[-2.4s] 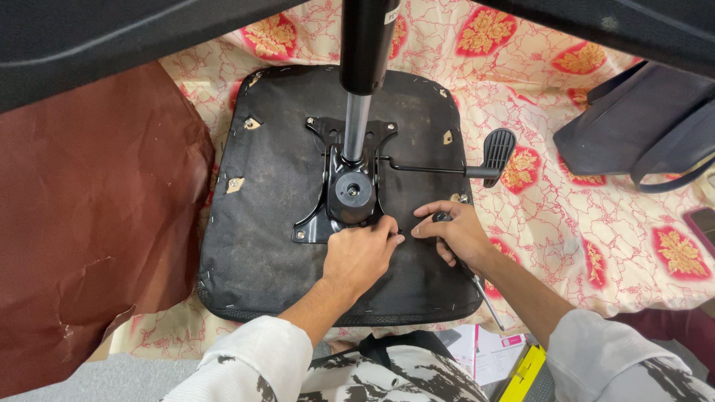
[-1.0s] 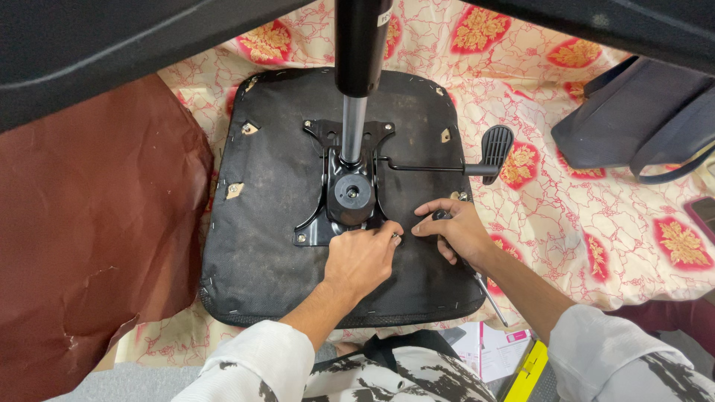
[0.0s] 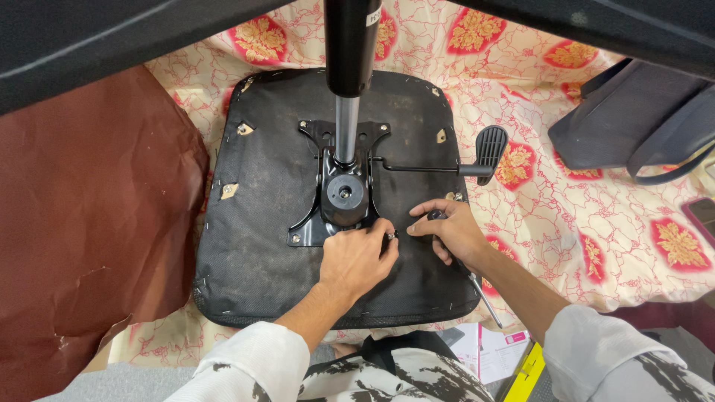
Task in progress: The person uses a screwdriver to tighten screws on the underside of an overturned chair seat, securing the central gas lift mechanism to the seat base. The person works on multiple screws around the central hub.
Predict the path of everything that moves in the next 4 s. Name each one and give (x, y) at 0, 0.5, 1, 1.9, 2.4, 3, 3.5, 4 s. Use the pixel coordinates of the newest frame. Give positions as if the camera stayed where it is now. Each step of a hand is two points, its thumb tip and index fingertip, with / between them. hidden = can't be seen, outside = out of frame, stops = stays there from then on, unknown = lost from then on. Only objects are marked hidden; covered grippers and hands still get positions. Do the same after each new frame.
small silver screw: (391, 237) (391, 237) (391, 236) (393, 236) (393, 237) hidden hidden (408, 230)
left hand: (394, 240)/(384, 236) (398, 244)/(383, 234) (398, 237)/(382, 236) (403, 231)/(381, 238) (396, 239)/(382, 238) (400, 231)/(383, 243) (414, 226)/(402, 246) (406, 221)/(399, 230)

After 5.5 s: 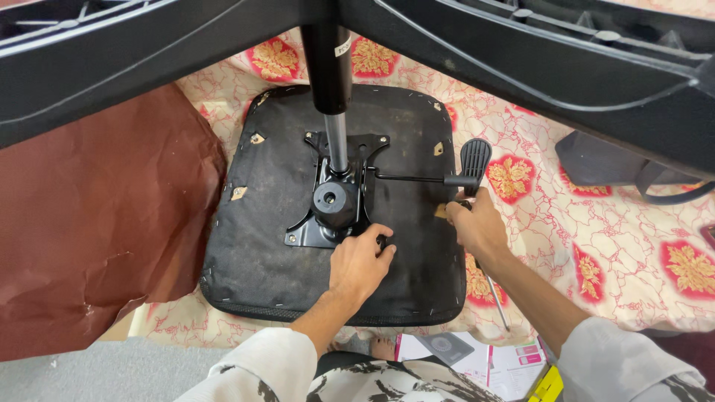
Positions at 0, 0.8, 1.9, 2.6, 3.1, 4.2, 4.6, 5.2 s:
black-handled screwdriver: (483, 262) (399, 209) (279, 190) (280, 191) (284, 194) (266, 192) stops
small silver screw: (292, 238) (292, 238) (292, 238) (292, 238) (284, 236) (271, 232) stops
left hand: (392, 248)/(387, 235) (334, 246)/(323, 230) (292, 243)/(281, 224) (292, 241)/(282, 228) stops
right hand: (453, 211)/(463, 203) (380, 179)/(393, 148) (276, 183)/(285, 146) (276, 185)/(284, 150) (282, 191)/(288, 157) (261, 195)/(261, 151) (272, 190)/(270, 157) (271, 189)/(267, 159)

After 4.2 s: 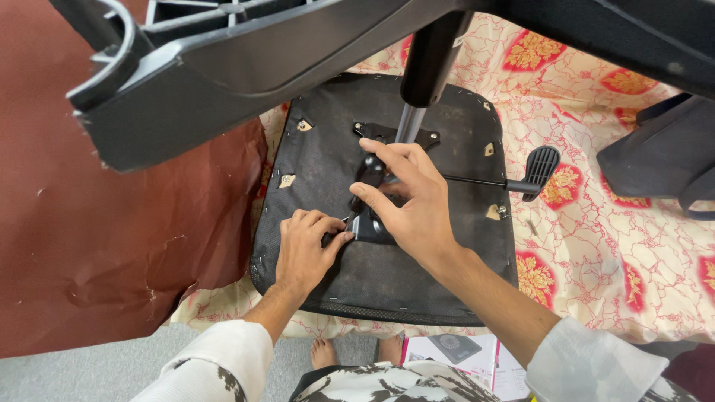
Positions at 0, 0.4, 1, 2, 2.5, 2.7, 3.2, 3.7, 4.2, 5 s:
right hand: (356, 189)/(364, 144) (365, 185)/(369, 150) (365, 184)/(369, 152) (364, 192)/(377, 169) (377, 182)/(385, 163) (368, 190)/(388, 174) (379, 183)/(385, 155) (367, 184)/(376, 157) (372, 182)/(373, 155) (371, 188)/(369, 161)

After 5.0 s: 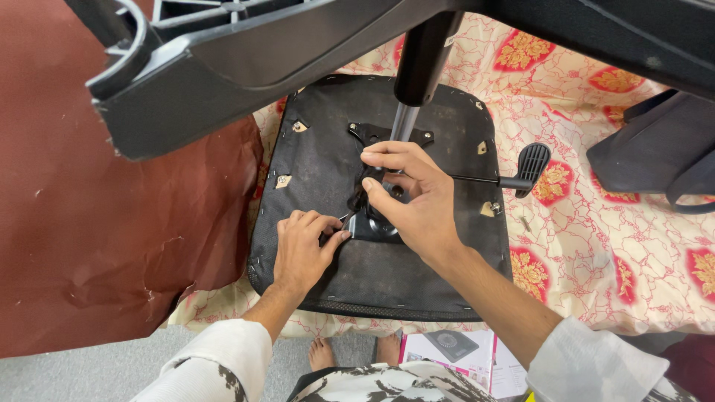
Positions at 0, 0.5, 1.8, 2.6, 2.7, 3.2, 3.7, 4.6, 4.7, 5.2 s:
right hand: (367, 185)/(365, 159) (363, 187)/(365, 162) (369, 182)/(374, 148) (362, 184)/(361, 155) (363, 184)/(360, 155) (356, 186)/(357, 153) (365, 183)/(359, 147) (355, 184)/(352, 153) (358, 183)/(354, 146) (358, 178)/(359, 147)

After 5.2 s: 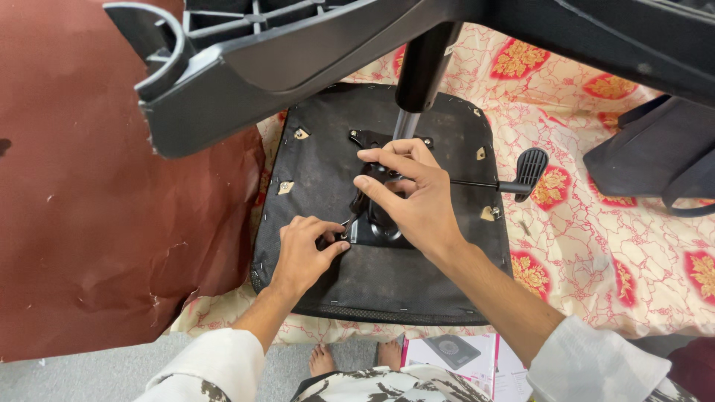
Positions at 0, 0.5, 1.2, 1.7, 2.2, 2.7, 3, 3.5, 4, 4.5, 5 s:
right hand: (360, 183)/(360, 153) (360, 182)/(357, 151) (370, 176)/(373, 152) (372, 172)/(383, 159) (377, 174)/(383, 158) (368, 175)/(376, 157) (360, 178)/(374, 160) (358, 181)/(372, 166) (361, 177)/(374, 162) (361, 178)/(378, 163) (355, 180)/(381, 167)

